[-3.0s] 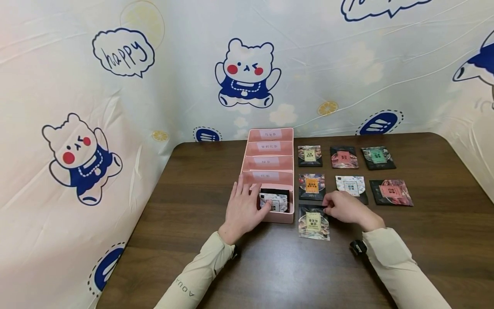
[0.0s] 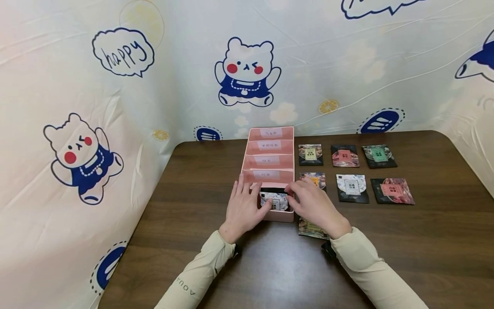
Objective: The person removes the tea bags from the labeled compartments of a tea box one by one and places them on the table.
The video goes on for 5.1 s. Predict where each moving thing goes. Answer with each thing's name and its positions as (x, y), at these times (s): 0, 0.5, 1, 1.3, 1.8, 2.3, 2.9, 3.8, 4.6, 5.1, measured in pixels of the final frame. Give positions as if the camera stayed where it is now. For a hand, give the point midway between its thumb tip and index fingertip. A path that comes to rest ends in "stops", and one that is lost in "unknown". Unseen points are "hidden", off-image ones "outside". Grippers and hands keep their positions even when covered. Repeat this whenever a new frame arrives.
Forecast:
white and black tea bag: (275, 202) (274, 202) (274, 203) (274, 203) (275, 201) (275, 196) (277, 186) (294, 182) (323, 187) (341, 191)
right hand: (279, 196) (277, 198) (274, 203) (274, 203) (277, 200) (279, 192) (284, 180) (302, 175) (330, 178) (347, 181)

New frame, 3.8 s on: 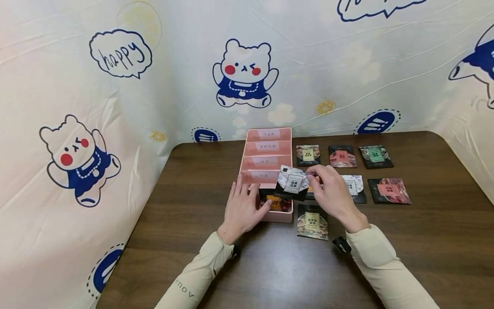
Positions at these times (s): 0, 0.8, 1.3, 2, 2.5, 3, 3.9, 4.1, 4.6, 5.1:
white and black tea bag: (293, 183) (321, 187) (338, 192) (352, 203) (353, 211) (356, 220) (357, 226) (358, 226) (361, 223) (361, 223)
right hand: (300, 175) (328, 178) (345, 182) (359, 192) (360, 202) (362, 211) (362, 217) (362, 216) (363, 213) (347, 203)

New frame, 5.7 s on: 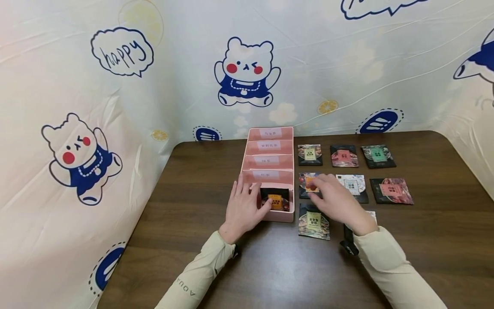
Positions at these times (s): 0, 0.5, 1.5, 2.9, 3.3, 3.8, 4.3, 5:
black tea bag with orange label: (276, 200) (276, 200) (275, 202) (277, 193) (280, 184) (285, 182) (297, 181) (325, 185)
right hand: (302, 192) (281, 192) (275, 200) (280, 189) (285, 181) (291, 178) (304, 176) (331, 178)

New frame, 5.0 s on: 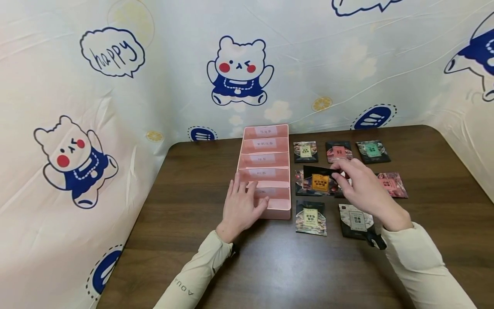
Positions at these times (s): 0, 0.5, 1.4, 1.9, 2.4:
black tea bag with orange label: (320, 181) (353, 185) (396, 206) (401, 215) (403, 224)
right hand: (326, 174) (360, 177) (400, 193) (405, 202) (404, 211)

